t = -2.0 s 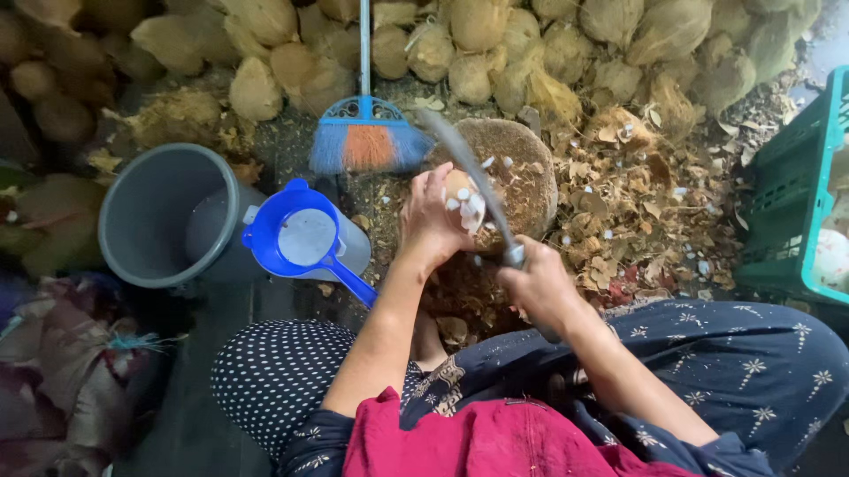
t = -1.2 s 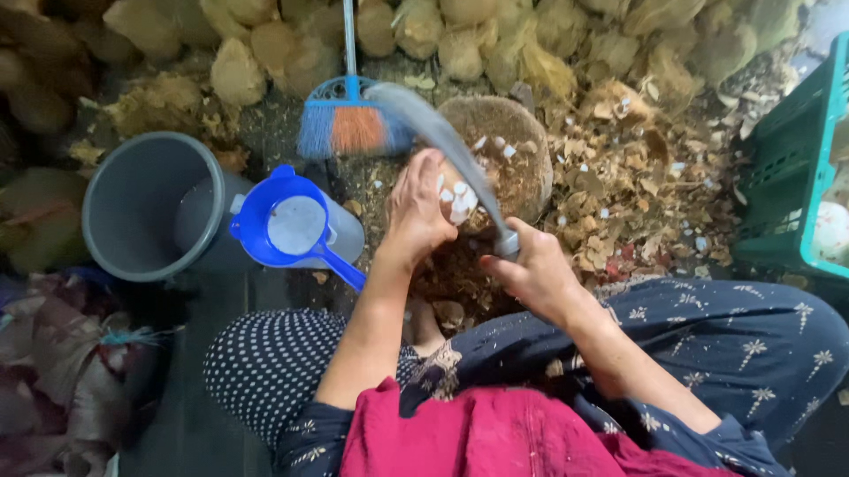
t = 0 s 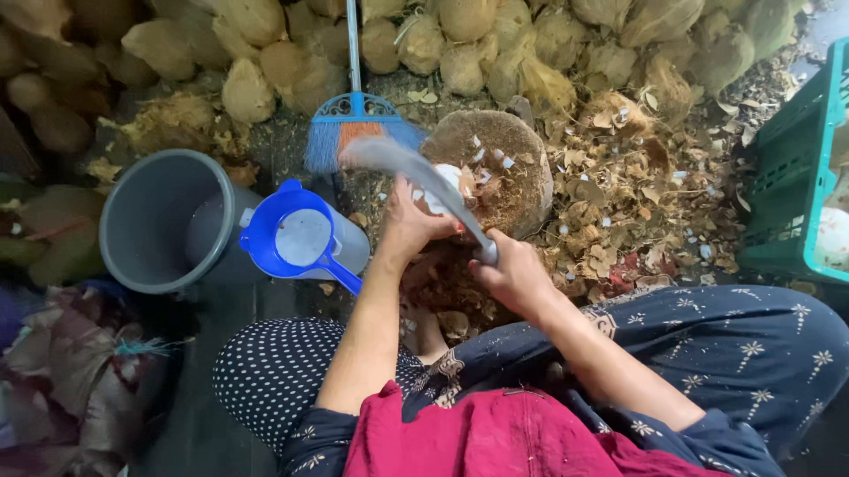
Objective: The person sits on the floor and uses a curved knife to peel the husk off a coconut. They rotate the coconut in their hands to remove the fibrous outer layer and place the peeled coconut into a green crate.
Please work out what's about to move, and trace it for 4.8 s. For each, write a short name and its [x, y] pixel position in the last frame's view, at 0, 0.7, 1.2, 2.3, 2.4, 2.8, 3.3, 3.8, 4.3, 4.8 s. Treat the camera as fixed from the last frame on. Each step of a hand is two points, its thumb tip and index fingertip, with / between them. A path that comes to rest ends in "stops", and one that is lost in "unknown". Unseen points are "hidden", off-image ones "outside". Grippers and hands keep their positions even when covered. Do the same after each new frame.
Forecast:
curved knife: [459, 209] [485, 214] [503, 210] [519, 191] [521, 196] [549, 190] [614, 235] [536, 176] [476, 173] [476, 173]
peeled coconut with white patches: [439, 189] [443, 197] [437, 196] [405, 184] [405, 177] [416, 173] [474, 194] [480, 173] [557, 205] [616, 256]
left hand: [472, 233]/[427, 175] [459, 237]/[430, 166] [459, 238]/[425, 165] [419, 186]/[378, 156] [359, 173]/[396, 161] [355, 160]/[427, 137] [410, 165]/[483, 155] [425, 155]/[468, 150] [591, 258]/[534, 181] [563, 227]/[566, 189]
right hand: [472, 267]/[486, 253] [482, 265]/[484, 263] [488, 262]/[497, 261] [504, 230]/[514, 233] [506, 227]/[515, 247] [526, 254]/[538, 256] [571, 286]/[581, 284] [525, 233]/[543, 212] [606, 176]/[580, 149] [645, 287]/[668, 244]

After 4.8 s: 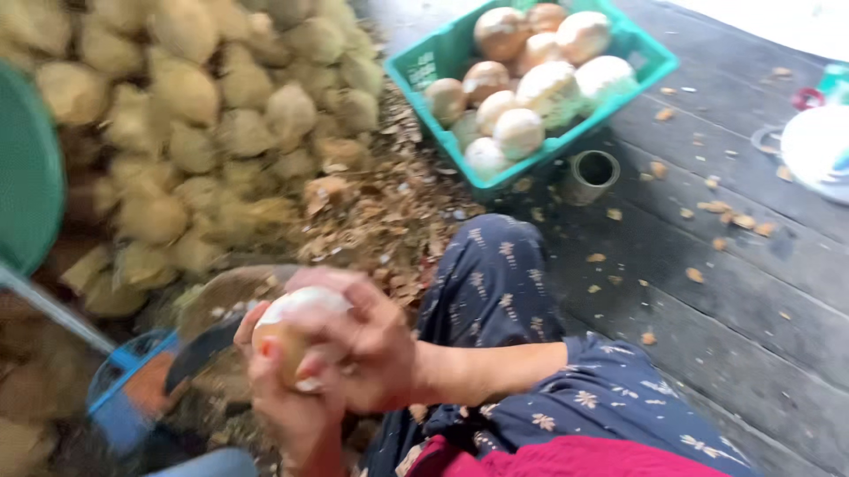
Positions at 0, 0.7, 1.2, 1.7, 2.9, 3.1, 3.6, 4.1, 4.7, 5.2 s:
curved knife: [210, 347] [210, 347] [210, 347] [210, 347] [216, 430] [249, 366] [232, 318] stops
peeled coconut with white patches: [305, 337] [451, 197] [583, 78] hidden hidden hidden hidden hidden hidden hidden
left hand: [269, 347]/[260, 314] [405, 291]/[346, 244] [301, 420]/[266, 387] [292, 439]/[265, 397] outside outside outside outside/[248, 438] outside/[224, 463] outside/[213, 470]
right hand: [305, 357]/[287, 323] [479, 174]/[425, 167] [608, 44]/[588, 57] [479, 130]/[467, 115] [308, 405]/[314, 402] [335, 352]/[337, 346] [303, 307]/[270, 277] [317, 325]/[265, 298] [351, 294]/[313, 275] [337, 187]/[325, 168]

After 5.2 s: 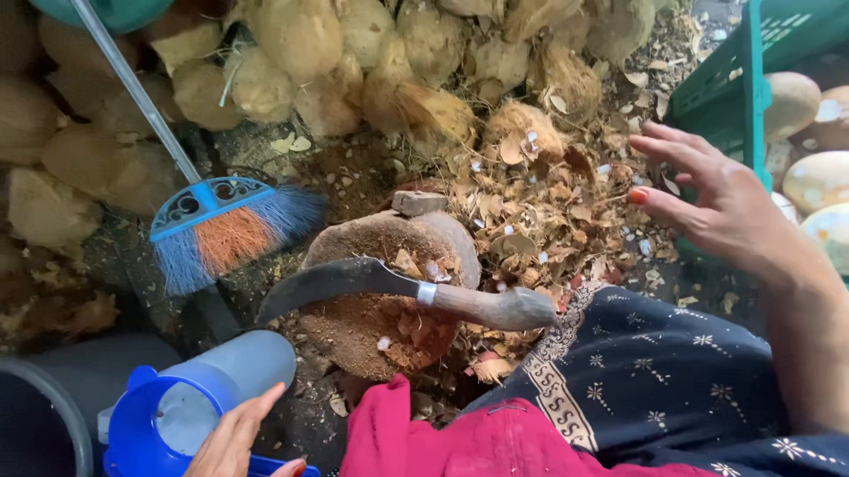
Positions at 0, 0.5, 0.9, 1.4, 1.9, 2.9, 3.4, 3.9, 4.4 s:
curved knife: [403, 286] [403, 286] [403, 286] [403, 286] [403, 286] [450, 337] [467, 329] [418, 323] [413, 383]
pale fibrous coconut with pointed tuft: [568, 82] [563, 77] [567, 79] [627, 78] [584, 259] [330, 358] [334, 325] [301, 320] [239, 347]
left hand: [299, 462]/[284, 384] [277, 428]/[254, 369] [290, 426]/[270, 363] [304, 451]/[285, 382] outside/[268, 434] [253, 458]/[271, 398] [242, 425]/[300, 356] [213, 438]/[263, 363] outside/[180, 399]
right hand: [635, 196]/[625, 146] [532, 96]/[583, 62] [546, 91]/[591, 56] [686, 49]/[660, 46] [619, 303]/[563, 256] [479, 415]/[467, 380] [448, 401]/[461, 387] [439, 410]/[429, 388] [454, 428]/[430, 424]

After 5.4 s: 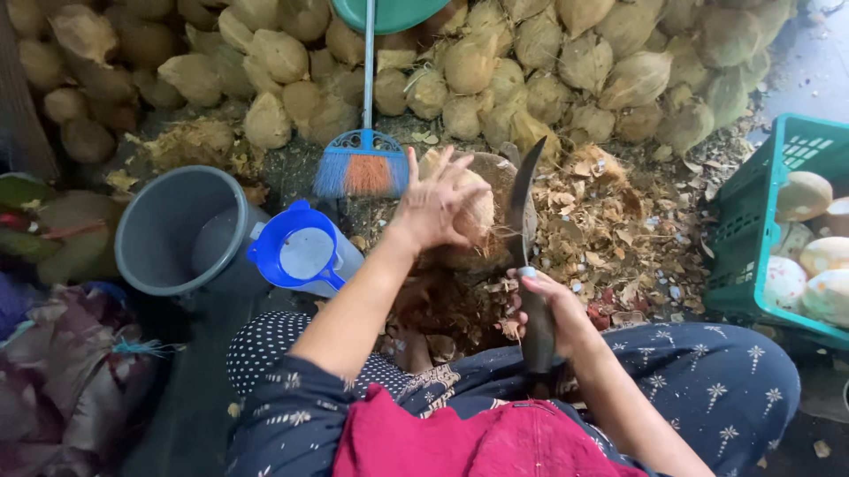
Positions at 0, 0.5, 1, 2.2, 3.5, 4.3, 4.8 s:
curved knife: [521, 249] [525, 242] [541, 222] [537, 214] [537, 214] [537, 214] hidden
pale fibrous coconut with pointed tuft: [462, 203] [450, 195] [471, 203] [639, 162] stops
left hand: [467, 248]/[485, 190] [470, 236]/[433, 160] [502, 230]/[443, 162] [457, 206]/[415, 181] [447, 199]/[424, 181] [429, 150]/[406, 141] [345, 124]/[326, 96]
right hand: [522, 280]/[512, 275] [509, 291]/[514, 266] [532, 235]/[550, 201] [498, 133]/[532, 114] [519, 150]/[530, 126] [516, 150]/[519, 112] [522, 149]/[528, 112]

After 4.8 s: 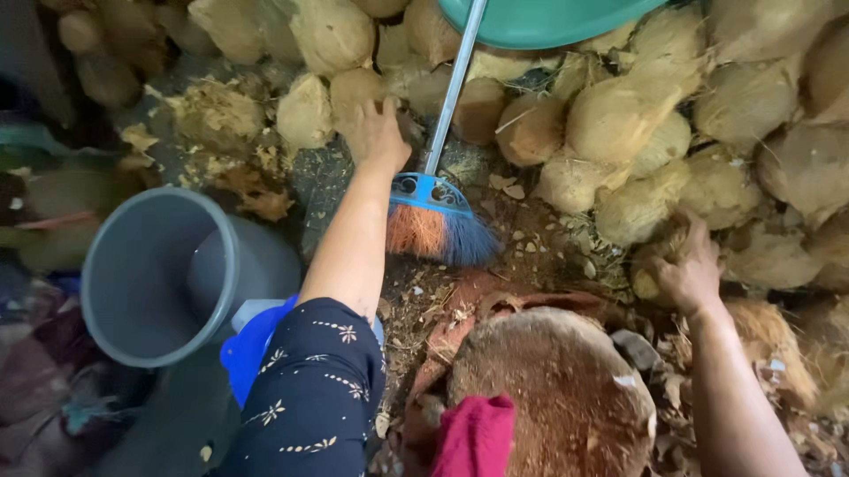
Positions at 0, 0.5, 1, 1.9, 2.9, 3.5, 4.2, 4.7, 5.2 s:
round brown coconut: hidden hidden [387, 56] [414, 111] [534, 468] [527, 406] [489, 419] [459, 457] [475, 470]
left hand: [407, 148]/[390, 104] [371, 40]/[365, 9] [387, 25]/outside [447, 145]/[384, 54] outside/[497, 359] [564, 457]/[467, 315] [395, 374]/[490, 369] [315, 460]/[427, 366] [361, 471]/[487, 410]
right hand: [651, 263]/[681, 208] [661, 265]/[678, 223] [659, 263]/[685, 227] [628, 262]/[669, 223] outside/[641, 464] outside outside outside outside

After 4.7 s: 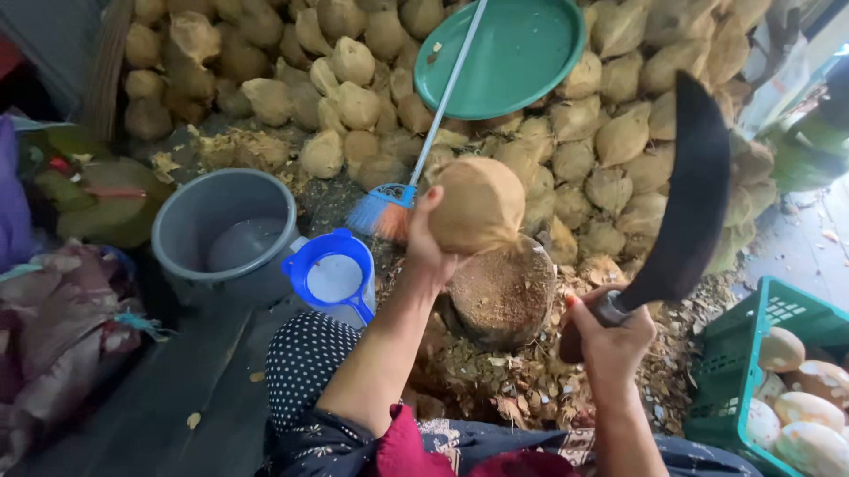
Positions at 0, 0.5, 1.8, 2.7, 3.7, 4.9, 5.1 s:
curved knife: [670, 258] [601, 270] [540, 299] [538, 331] [534, 287] [507, 299] [591, 262]
round brown coconut: [475, 205] [478, 229] [492, 263] [499, 261] [501, 254] [495, 256] [494, 257]
left hand: [429, 181]/[454, 189] [433, 217]/[478, 217] [478, 245]/[445, 217] [503, 290]/[510, 228] [488, 293]/[521, 236] [486, 291]/[513, 234] [479, 294]/[511, 237]
right hand: [566, 299]/[586, 299] [518, 311]/[527, 319] [520, 339]/[518, 325] [518, 358]/[519, 373] [515, 340]/[518, 327] [487, 346]/[486, 341] [545, 304]/[558, 293]

